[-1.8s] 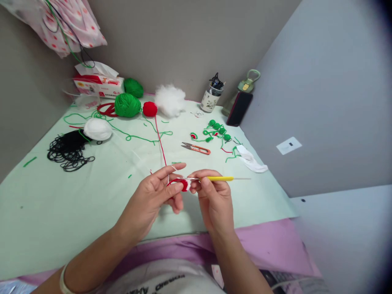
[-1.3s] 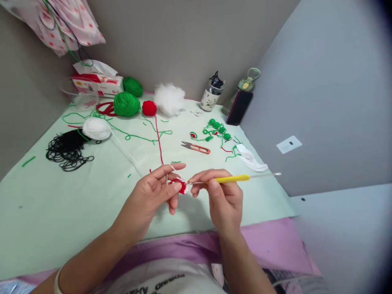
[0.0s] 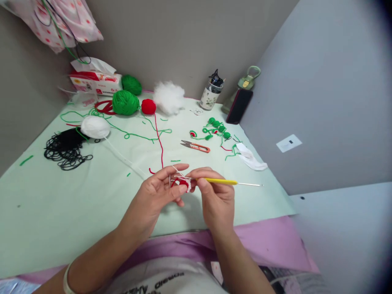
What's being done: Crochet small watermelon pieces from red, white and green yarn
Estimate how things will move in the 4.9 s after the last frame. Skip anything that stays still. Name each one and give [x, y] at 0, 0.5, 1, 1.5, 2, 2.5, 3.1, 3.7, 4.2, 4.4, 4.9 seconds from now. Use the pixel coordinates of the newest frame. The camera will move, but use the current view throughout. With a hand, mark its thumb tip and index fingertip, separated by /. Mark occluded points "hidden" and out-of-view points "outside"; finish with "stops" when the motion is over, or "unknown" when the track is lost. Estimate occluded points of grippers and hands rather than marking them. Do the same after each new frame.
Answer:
yellow-handled crochet hook: [220, 181] [220, 173] [220, 172] [228, 195] [229, 180] [232, 179] [230, 182] [222, 185] [221, 176] [218, 177] [193, 166]
red and white crochet piece: [184, 185] [183, 182] [180, 180] [179, 181] [181, 183] [179, 180] [180, 184] [185, 187] [185, 185] [186, 186] [168, 158]
left hand: [192, 183]/[190, 167] [184, 179]/[187, 170] [184, 177]/[185, 165] [184, 179]/[183, 164] [185, 179]/[187, 164] [185, 178]/[188, 168] [187, 180]/[187, 166] [191, 182]/[190, 167] [189, 180]/[190, 168] [190, 179]/[189, 174] [177, 148]/[169, 151]
right hand: [198, 177]/[192, 177] [204, 171]/[198, 173] [207, 169]/[198, 173] [202, 187]/[190, 184] [206, 179]/[197, 180] [209, 176]/[200, 177] [208, 180]/[197, 180] [201, 179]/[192, 180] [203, 173]/[195, 175] [193, 175]/[186, 176] [194, 147]/[189, 140]

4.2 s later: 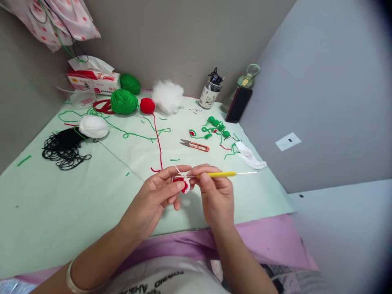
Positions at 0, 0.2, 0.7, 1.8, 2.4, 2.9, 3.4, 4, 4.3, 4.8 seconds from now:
yellow-handled crochet hook: [220, 175] [217, 176] [192, 165] [176, 188] [177, 194] [170, 189] [159, 187] [158, 181] stops
red and white crochet piece: [184, 185] [185, 185] [167, 157] [174, 167] [177, 169] [178, 167] [172, 165] [168, 160] stops
orange thread snips: [195, 145] [195, 145] [194, 143] [185, 157] [194, 151] [195, 146] [205, 138] [183, 160] stops
left hand: [188, 179]/[189, 167] [190, 178]/[188, 173] [176, 147]/[168, 150] [184, 170]/[183, 163] [186, 171]/[187, 160] [184, 164]/[184, 161] [178, 162]/[178, 158] [175, 156]/[172, 151] stops
right hand: [203, 172]/[194, 174] [192, 174]/[185, 175] [194, 146]/[189, 139] [174, 163]/[175, 162] [181, 152]/[185, 159] [179, 150]/[183, 157] [189, 140]/[193, 146] [180, 160]/[181, 172] stops

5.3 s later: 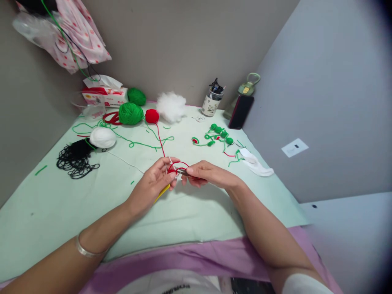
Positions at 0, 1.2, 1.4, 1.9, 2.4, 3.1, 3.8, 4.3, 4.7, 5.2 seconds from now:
red and white crochet piece: [173, 173] [180, 181] [179, 180] [166, 163] [168, 163] [172, 166] [176, 169] [174, 169] [169, 164] [169, 165]
orange thread snips: [188, 175] [189, 179] [190, 175] [185, 166] [189, 165] [190, 157] [196, 159] [197, 158] [187, 159] [183, 168]
left hand: [179, 171]/[181, 163] [186, 182]/[187, 172] [186, 181]/[188, 171] [169, 165]/[174, 152] [173, 167]/[176, 154] [180, 167]/[180, 156] [182, 171]/[186, 162] [179, 170]/[182, 161] [170, 168]/[175, 157] [170, 168]/[176, 157]
right hand: [184, 169]/[184, 186] [186, 183]/[187, 189] [186, 177]/[189, 184] [176, 171]/[181, 169] [182, 164]/[181, 169] [177, 163]/[175, 165] [179, 168]/[181, 169] [176, 167]/[180, 169] [183, 158]/[184, 170] [175, 168]/[181, 178]

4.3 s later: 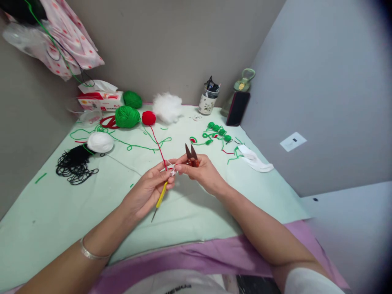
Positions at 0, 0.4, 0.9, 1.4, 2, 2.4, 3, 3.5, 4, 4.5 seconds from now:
yellow-handled crochet hook: [162, 195] [158, 193] [158, 194] [154, 191] [180, 203] [204, 182] [204, 183] [207, 184] [212, 193] [217, 182]
red and white crochet piece: [171, 170] [166, 165] [166, 166] [158, 161] [167, 178] [177, 188] [179, 190] [180, 194] stops
orange thread snips: [192, 158] [183, 160] [180, 168] [193, 153] [192, 157] stops
left hand: [176, 170]/[179, 161] [167, 169]/[172, 158] [166, 169]/[172, 158] [159, 165]/[163, 153] [170, 173]/[170, 167] [181, 184]/[181, 174] [180, 186]/[180, 179] [182, 189]/[176, 171] [183, 189]/[177, 170] [185, 190]/[181, 173]
right hand: [172, 168]/[177, 169] [179, 158]/[181, 170] [171, 169]/[179, 178] [184, 157]/[186, 157] [179, 198]/[163, 203] [189, 184]/[186, 181] [194, 182]/[185, 180] [194, 185]/[188, 181] [190, 190]/[186, 191] [204, 181]/[195, 187]

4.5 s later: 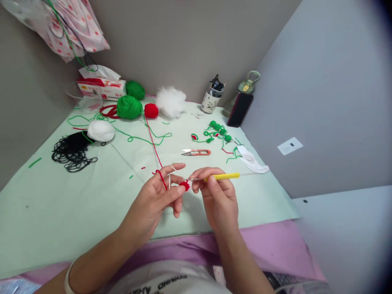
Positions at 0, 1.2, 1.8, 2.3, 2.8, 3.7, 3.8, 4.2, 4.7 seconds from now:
yellow-handled crochet hook: [223, 176] [222, 192] [224, 177] [222, 205] [202, 210] [227, 178] [224, 173] [224, 176] [227, 200]
right hand: [210, 175]/[200, 180] [195, 185]/[185, 179] [206, 175]/[197, 178] [198, 189]/[186, 184] [188, 189]/[179, 180] [209, 174]/[200, 177] [212, 171]/[204, 177] [206, 174]/[197, 177] [202, 192]/[190, 191]

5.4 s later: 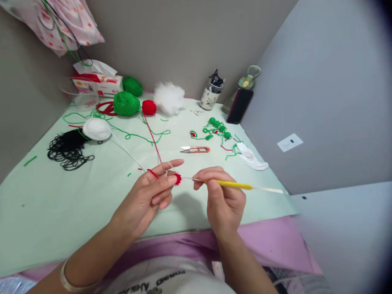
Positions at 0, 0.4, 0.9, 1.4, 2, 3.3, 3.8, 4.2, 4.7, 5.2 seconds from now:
yellow-handled crochet hook: [232, 185] [205, 209] [222, 170] [224, 168] [227, 178] [216, 192] [220, 176] [224, 186] [222, 178] [229, 173]
right hand: [207, 179]/[196, 178] [189, 187]/[179, 183] [206, 169]/[196, 174] [212, 166]/[204, 174] [207, 175]/[195, 178] [190, 182]/[181, 177] [198, 172]/[190, 173] [201, 181]/[189, 178] [202, 175]/[192, 177] [209, 171]/[197, 174]

